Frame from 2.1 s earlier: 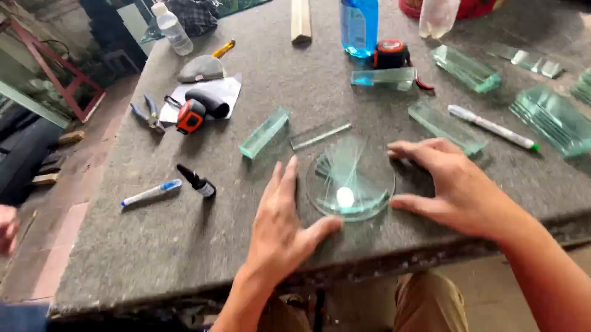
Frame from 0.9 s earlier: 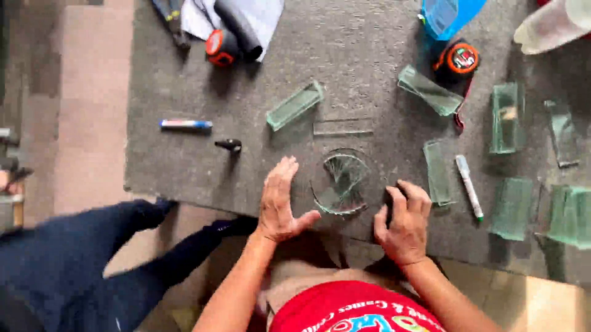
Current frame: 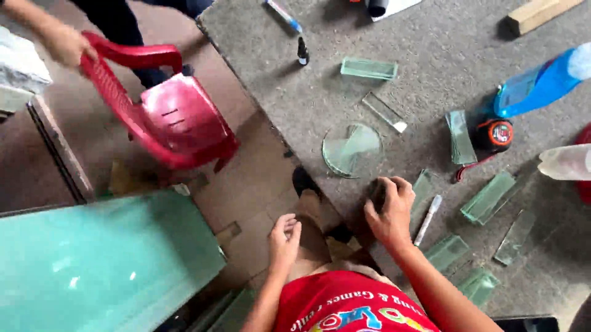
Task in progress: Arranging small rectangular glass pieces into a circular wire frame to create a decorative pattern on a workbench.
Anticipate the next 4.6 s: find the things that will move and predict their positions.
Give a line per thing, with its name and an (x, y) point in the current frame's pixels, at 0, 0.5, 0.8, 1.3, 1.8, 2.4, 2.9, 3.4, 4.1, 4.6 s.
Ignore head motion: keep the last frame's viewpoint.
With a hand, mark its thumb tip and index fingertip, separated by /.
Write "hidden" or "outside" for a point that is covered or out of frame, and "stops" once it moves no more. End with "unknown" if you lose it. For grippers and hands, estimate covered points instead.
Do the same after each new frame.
left hand: (298, 224)/(296, 217) (311, 167)/(313, 166) (305, 157)/(314, 159) (305, 156)/(318, 159) (304, 158)/(316, 160) (307, 158)/(316, 159) (311, 164)/(323, 166) (311, 166)/(321, 167) (311, 164)/(321, 165) (321, 169)/(315, 164)
right hand: (371, 202)/(378, 181) (374, 198)/(384, 176) (378, 193)/(387, 173) (381, 190)/(388, 170) (382, 189)/(389, 169) (382, 189)/(389, 170) (394, 152)/(389, 144) (378, 132)/(373, 131) (374, 134)/(370, 131) (392, 146)/(389, 139)

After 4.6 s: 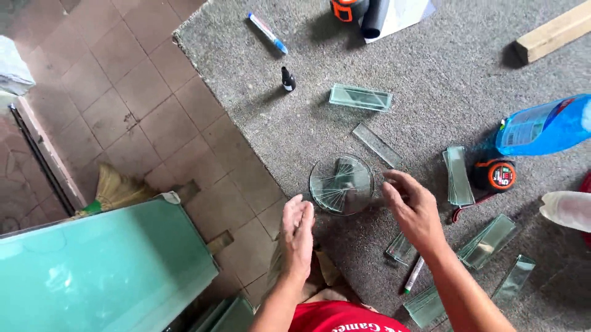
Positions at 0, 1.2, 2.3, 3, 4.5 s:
left hand: (308, 207)/(302, 197) (320, 173)/(311, 154) (328, 171)/(329, 170) (319, 184)/(322, 175) (335, 155)/(339, 171)
right hand: (384, 187)/(381, 175) (370, 205)/(371, 200) (350, 213)/(354, 208) (348, 213)/(353, 207) (328, 194)/(351, 184)

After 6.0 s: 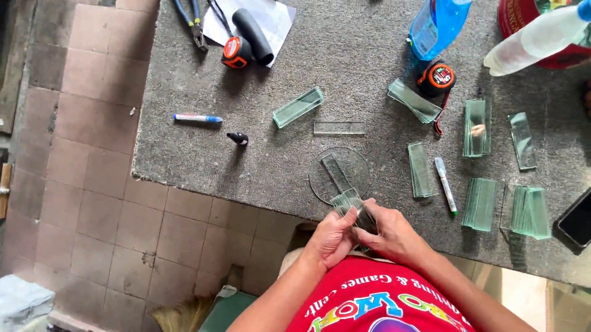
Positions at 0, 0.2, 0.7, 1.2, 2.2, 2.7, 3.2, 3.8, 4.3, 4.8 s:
stack of rectangular glass strips: (354, 211) (356, 213) (360, 224) (270, 163) stops
clear rectangular glass strip: hidden hidden (380, 207) (354, 181) (339, 176) stops
left hand: (359, 207)/(367, 202) (360, 210)/(373, 201) (360, 210)/(367, 206) (281, 164)/(275, 157) (329, 190)/(323, 177) (328, 192)/(317, 176) stops
right hand: (353, 232)/(362, 221) (360, 231)/(369, 227) (384, 225)/(393, 218) (372, 188)/(366, 172) (356, 181)/(347, 160) (367, 167)/(368, 165) stops

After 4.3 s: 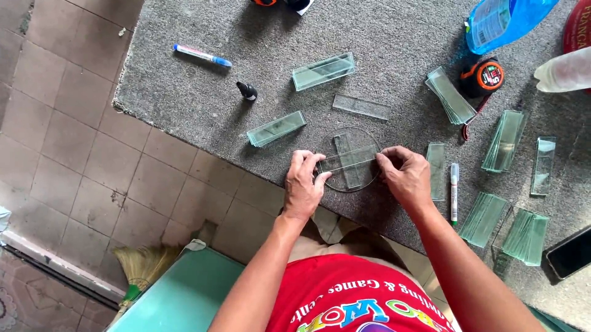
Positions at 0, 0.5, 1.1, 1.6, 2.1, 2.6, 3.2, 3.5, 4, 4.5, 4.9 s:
left hand: (328, 173)/(323, 158) (329, 173)/(323, 158) (330, 173)/(324, 157) (330, 172)/(323, 157) (330, 172)/(323, 158) (331, 174)/(323, 157) (330, 173)/(323, 158) (330, 172)/(323, 158) (330, 173)/(323, 158) (324, 184)/(303, 158) (282, 148)/(276, 122)
right hand: (379, 156)/(379, 158) (379, 154)/(379, 158) (378, 153)/(379, 158) (378, 154)/(379, 158) (378, 153)/(378, 158) (382, 155)/(381, 157) (379, 155)/(380, 157) (378, 155)/(379, 158) (378, 154)/(379, 157) (387, 202)/(389, 195) (392, 207)/(393, 200)

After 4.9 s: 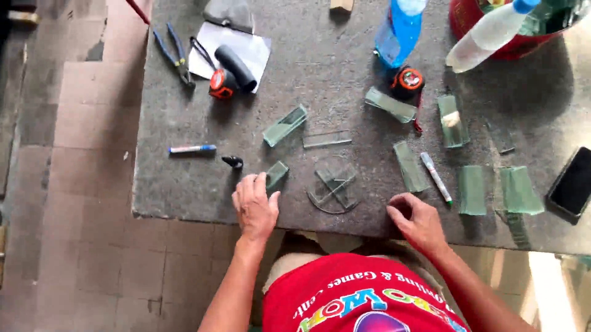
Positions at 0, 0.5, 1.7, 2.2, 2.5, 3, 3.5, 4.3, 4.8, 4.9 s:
left hand: (278, 195)/(264, 176) (284, 190)/(283, 175) (317, 200)/(316, 197) stops
right hand: (389, 208)/(389, 203) (343, 225)/(347, 218) (351, 159)/(348, 157) stops

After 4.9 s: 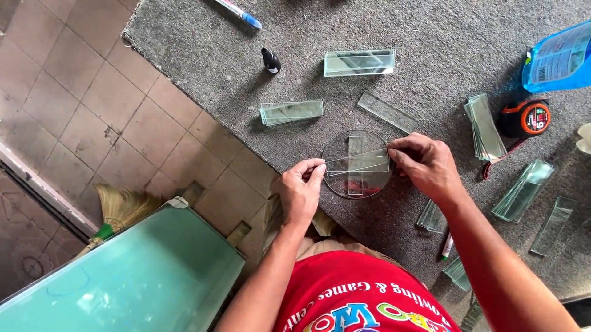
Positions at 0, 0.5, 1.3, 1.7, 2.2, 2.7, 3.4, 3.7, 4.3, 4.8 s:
left hand: (321, 167)/(324, 162) (322, 167)/(325, 161) (323, 166)/(325, 161) (323, 167)/(325, 161) (323, 166)/(325, 161) (323, 166)/(325, 160) (323, 166)/(324, 161) (323, 166)/(323, 161) (330, 180)/(324, 158) (329, 177)/(327, 162)
right hand: (390, 154)/(388, 148) (391, 154)/(389, 150) (391, 156)/(388, 150) (394, 156)/(391, 153) (393, 160)/(389, 155) (392, 162)/(390, 155) (392, 161)/(389, 155) (392, 161)/(388, 154) (389, 169)/(389, 149) (390, 168)/(388, 148)

